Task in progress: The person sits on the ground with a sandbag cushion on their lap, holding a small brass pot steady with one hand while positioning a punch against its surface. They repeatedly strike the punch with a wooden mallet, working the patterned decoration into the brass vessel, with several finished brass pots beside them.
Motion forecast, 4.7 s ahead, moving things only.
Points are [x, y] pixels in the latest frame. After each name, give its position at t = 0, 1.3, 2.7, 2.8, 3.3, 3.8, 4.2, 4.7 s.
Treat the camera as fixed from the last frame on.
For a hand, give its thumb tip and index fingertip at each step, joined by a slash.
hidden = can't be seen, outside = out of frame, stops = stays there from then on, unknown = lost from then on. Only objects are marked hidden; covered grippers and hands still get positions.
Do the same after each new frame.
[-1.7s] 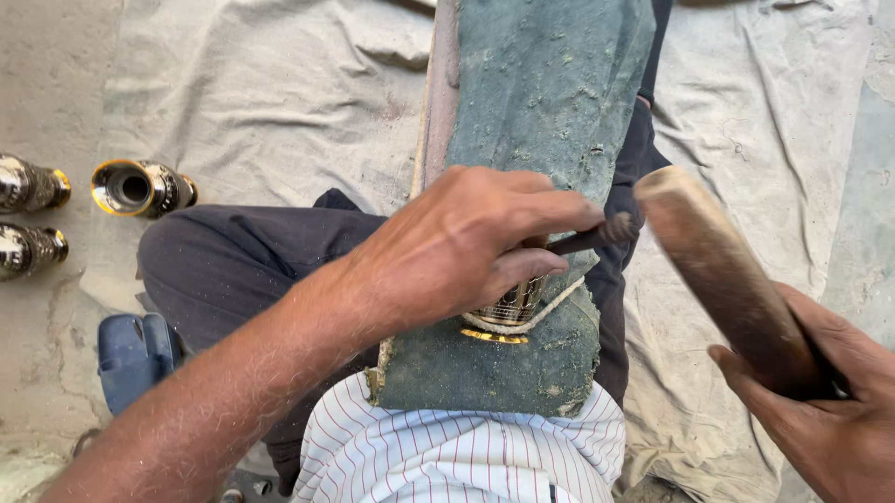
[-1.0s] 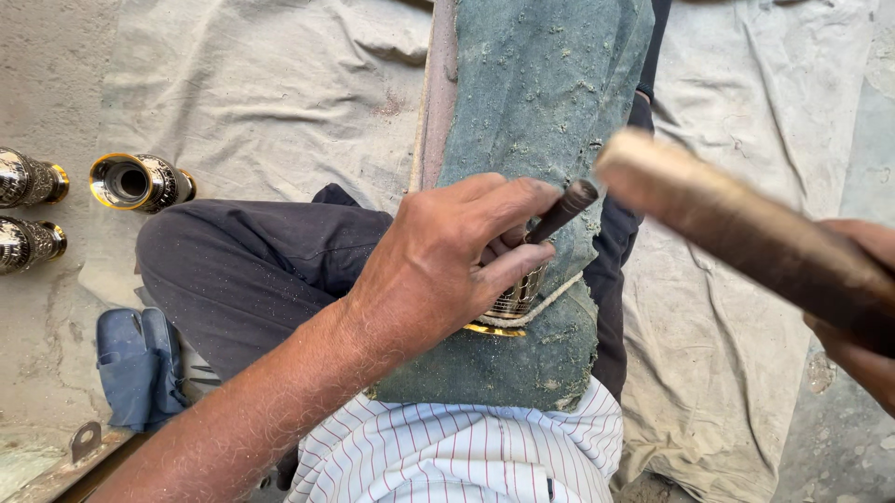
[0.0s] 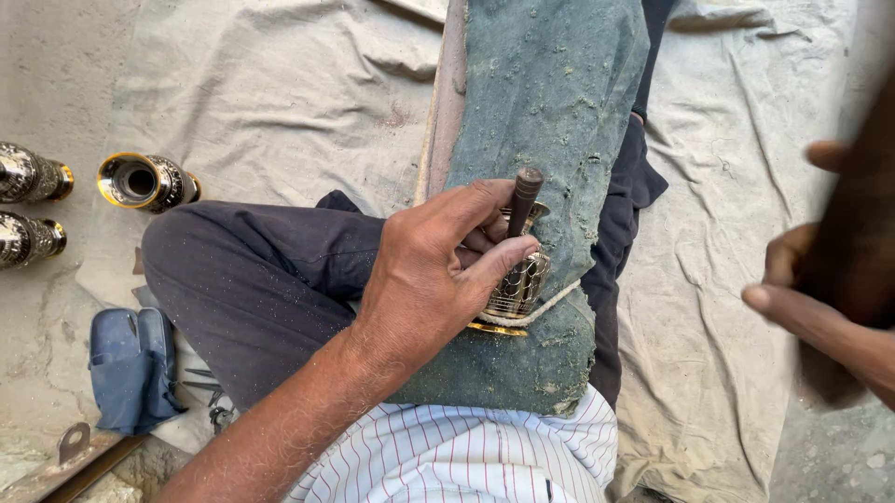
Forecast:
wooden mallet: [856, 245] [830, 291] [736, 226] [859, 284] [704, 108] [747, 90] [724, 124] [762, 148]
dark metal punch: [522, 207] [531, 210] [504, 201] [511, 200] [506, 194] [519, 198] [537, 210] [548, 210]
left hand: [534, 252]/[520, 191] [533, 259]/[529, 202] [521, 247]/[509, 192] [532, 243]/[512, 193] [528, 235]/[507, 184] [531, 237]/[516, 180] [542, 251]/[537, 193] [544, 255]/[544, 198]
right hand: [760, 262]/[797, 204] [738, 262]/[758, 219] [693, 326]/[710, 255] [771, 309]/[802, 255] [751, 190]/[742, 116] [729, 208]/[724, 149] [730, 237]/[739, 205] [741, 286]/[744, 200]

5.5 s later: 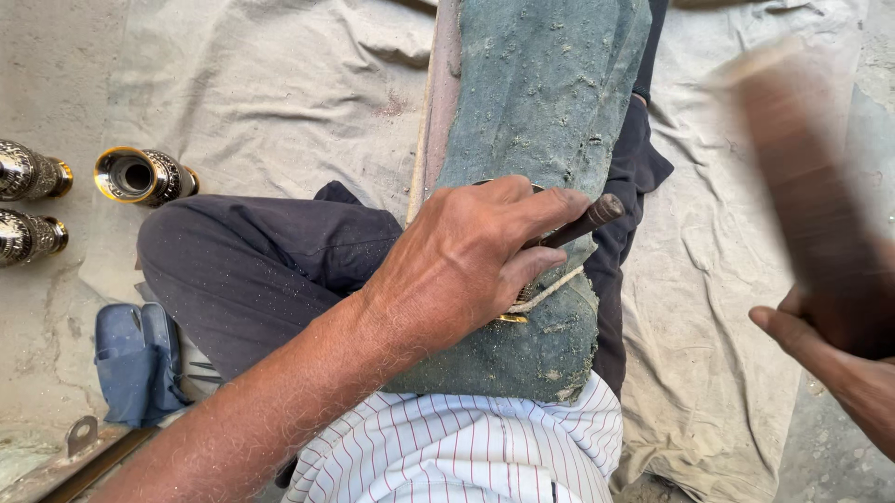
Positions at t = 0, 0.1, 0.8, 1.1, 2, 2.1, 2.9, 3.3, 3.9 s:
wooden mallet: [808, 207] [748, 263] [767, 303] [833, 397] [821, 244] outside outside [876, 355] [691, 292]
dark metal punch: [580, 225] [581, 225] [602, 254] [610, 278] [552, 213] [551, 209] [614, 249] [606, 281] [484, 214]
left hand: [559, 265]/[578, 210] [564, 267]/[584, 212] [567, 291]/[610, 242] [567, 299]/[628, 260] [555, 255]/[556, 187] [557, 253]/[553, 184] [573, 286]/[613, 228] [567, 308]/[617, 262] [478, 252]/[490, 200]
right hand: [750, 339]/[779, 318] [744, 347]/[775, 324] [725, 366]/[763, 335] [719, 371]/[775, 349] [784, 369]/[836, 361] [836, 303]/outside [820, 419]/[822, 400] [781, 439]/[818, 419] [610, 359]/[634, 317]

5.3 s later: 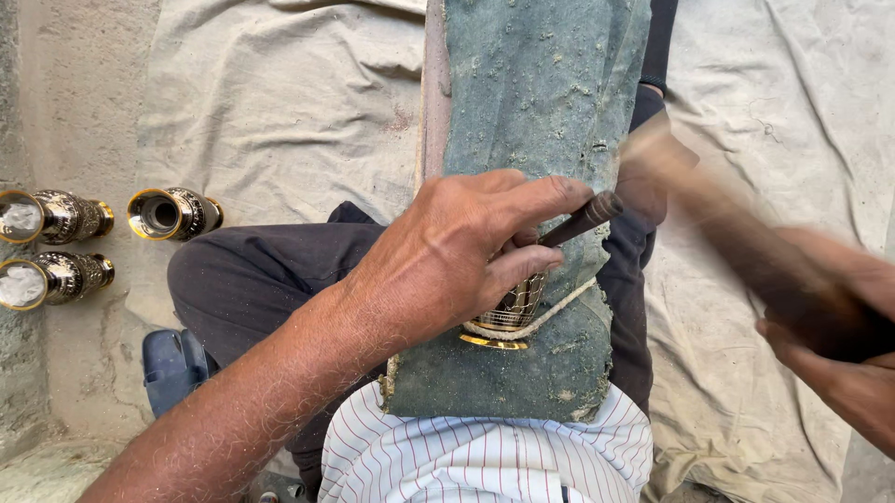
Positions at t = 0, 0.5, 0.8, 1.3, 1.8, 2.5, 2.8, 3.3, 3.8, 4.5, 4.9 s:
wooden mallet: [748, 245] [775, 194] [860, 147] [728, 220] [727, 150] [740, 113] [687, 206] [872, 268] [833, 218] [742, 338] [752, 374]
dark metal punch: [578, 222] [564, 226] [564, 219] [550, 225] [529, 230] [506, 230] [508, 250] [554, 242] [528, 224] [604, 296] [609, 297]
left hand: [560, 267]/[587, 196] [553, 270]/[566, 201] [553, 267]/[563, 191] [546, 269]/[549, 199] [535, 274]/[526, 213] [522, 268]/[503, 206] [521, 276]/[501, 226] [554, 283]/[552, 221] [532, 269]/[525, 212] [558, 305]/[619, 269] [559, 301]/[634, 276]
right hand: [740, 327]/[760, 273] [777, 302]/[791, 279] [785, 301]/[815, 302] [769, 300]/[786, 264] [760, 272]/[749, 200] [747, 242]/[738, 152] [753, 226]/[723, 178] [750, 265]/[781, 200] [735, 318]/[784, 323] [675, 417]/[704, 369] [670, 443]/[701, 414]

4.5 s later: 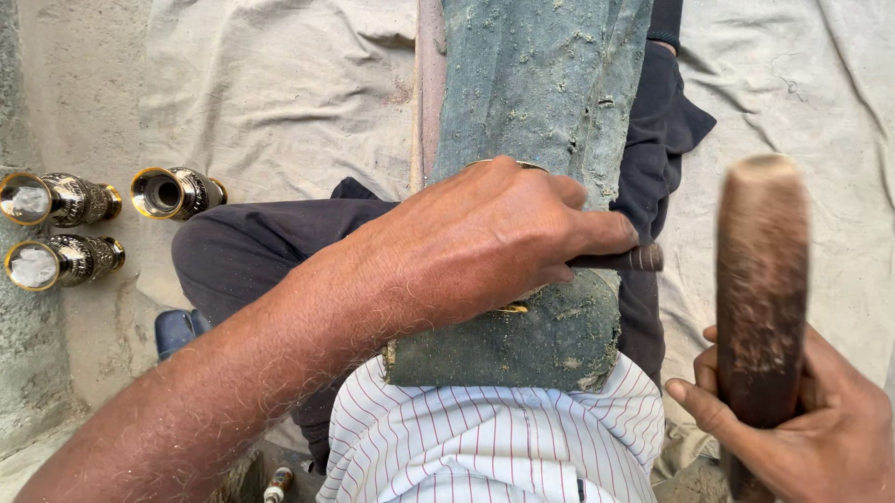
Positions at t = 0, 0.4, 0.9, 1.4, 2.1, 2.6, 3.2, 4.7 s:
wooden mallet: [762, 307] [773, 345] [760, 398] [816, 494] [687, 284] [784, 263] [737, 35] [759, 122]
dark metal punch: [613, 260] [618, 260] [630, 296] [658, 325] [505, 210] [509, 178] [491, 169] [555, 178]
small engraved brass pot: [512, 300] [512, 300] [512, 300] [514, 277] [517, 236] [486, 258] stops
left hand: [565, 272]/[628, 231] [566, 267]/[644, 237] [602, 298]/[635, 282] [635, 295]/[685, 315] [503, 254]/[495, 198] [525, 224]/[510, 164] [526, 204]/[497, 161] [554, 231]/[545, 168]
right hand: [690, 390]/[721, 341] [685, 418]/[718, 387] [674, 405]/[702, 403] [694, 411]/[727, 418] [605, 326]/[619, 281] [744, 314]/[746, 228] [835, 129]/[825, 4] [786, 233]/[805, 190]

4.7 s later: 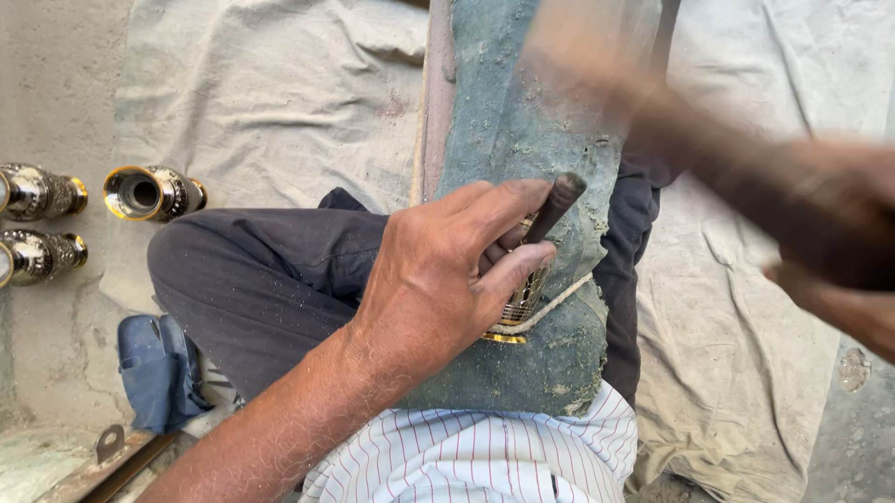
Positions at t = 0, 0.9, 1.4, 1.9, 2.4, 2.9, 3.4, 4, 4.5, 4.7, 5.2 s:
wooden mallet: [727, 161] [770, 259] [823, 253] [737, 333] [786, 403] [742, 429] [758, 427] [651, 294] [828, 320] [838, 244] [792, 247]
dark metal punch: [551, 211] [582, 247] [591, 254] [561, 201] [620, 280] [634, 320] [623, 297] [529, 217] [589, 206] [604, 219] [589, 215]
small engraved brass pot: [516, 289] [516, 289] [516, 289] [516, 289] [516, 289] [516, 289] [516, 289] [503, 277] stops
left hand: [547, 262]/[542, 201] [558, 283]/[579, 226] [560, 291]/[591, 233] [545, 246]/[581, 174] [568, 300]/[650, 262] [589, 317]/[656, 320] [593, 305]/[666, 303] [514, 260]/[526, 201] [567, 260]/[597, 184] [572, 265]/[619, 191] [559, 270]/[582, 203]
right hand: [747, 266]/[764, 226] [789, 334]/[823, 339] [771, 371]/[793, 346] [667, 380]/[699, 323] [651, 427]/[678, 418] [696, 450]/[739, 447] [670, 428]/[701, 422] [589, 364]/[592, 306] [714, 365]/[775, 280] [776, 362]/[806, 340] [826, 324]/[830, 277]

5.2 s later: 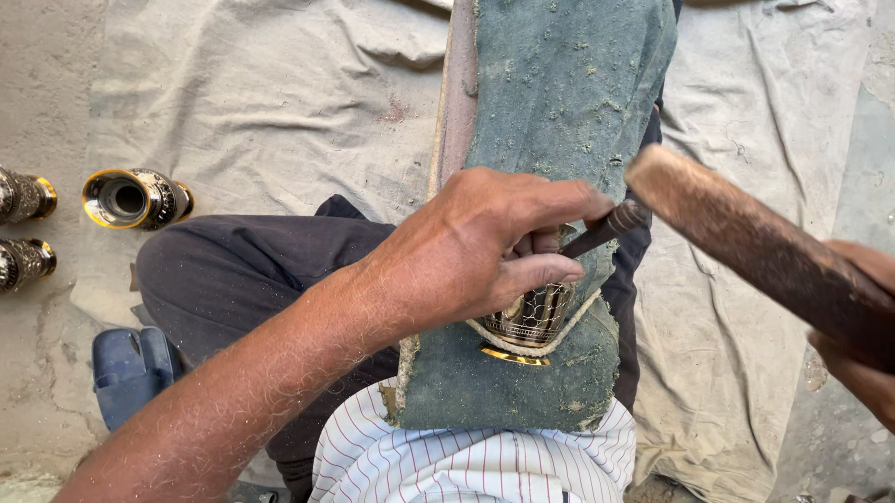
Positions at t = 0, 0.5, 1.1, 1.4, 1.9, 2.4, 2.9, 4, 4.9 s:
wooden mallet: [769, 258] [862, 161] [755, 193] [840, 123] [720, 183] [675, 161] [708, 152] [668, 231] [654, 173]
dark metal punch: [601, 232] [576, 236] [559, 226] [559, 230] [533, 237] [522, 253] [497, 273] [514, 260] [502, 255]
left hand: [571, 285]/[594, 220] [568, 285]/[581, 217] [560, 279]/[559, 206] [557, 282]/[555, 212] [546, 275]/[528, 215] [543, 288]/[522, 239] [535, 285]/[515, 254] [523, 274]/[511, 236] [514, 275]/[514, 226]
right hand: [799, 330]/[803, 287] [782, 298]/[797, 257] [793, 278]/[804, 235] [797, 268]/[809, 223] [783, 240]/[790, 193] [772, 233]/[777, 180] [781, 246]/[786, 183] [721, 284]/[776, 223] [719, 298]/[708, 235]

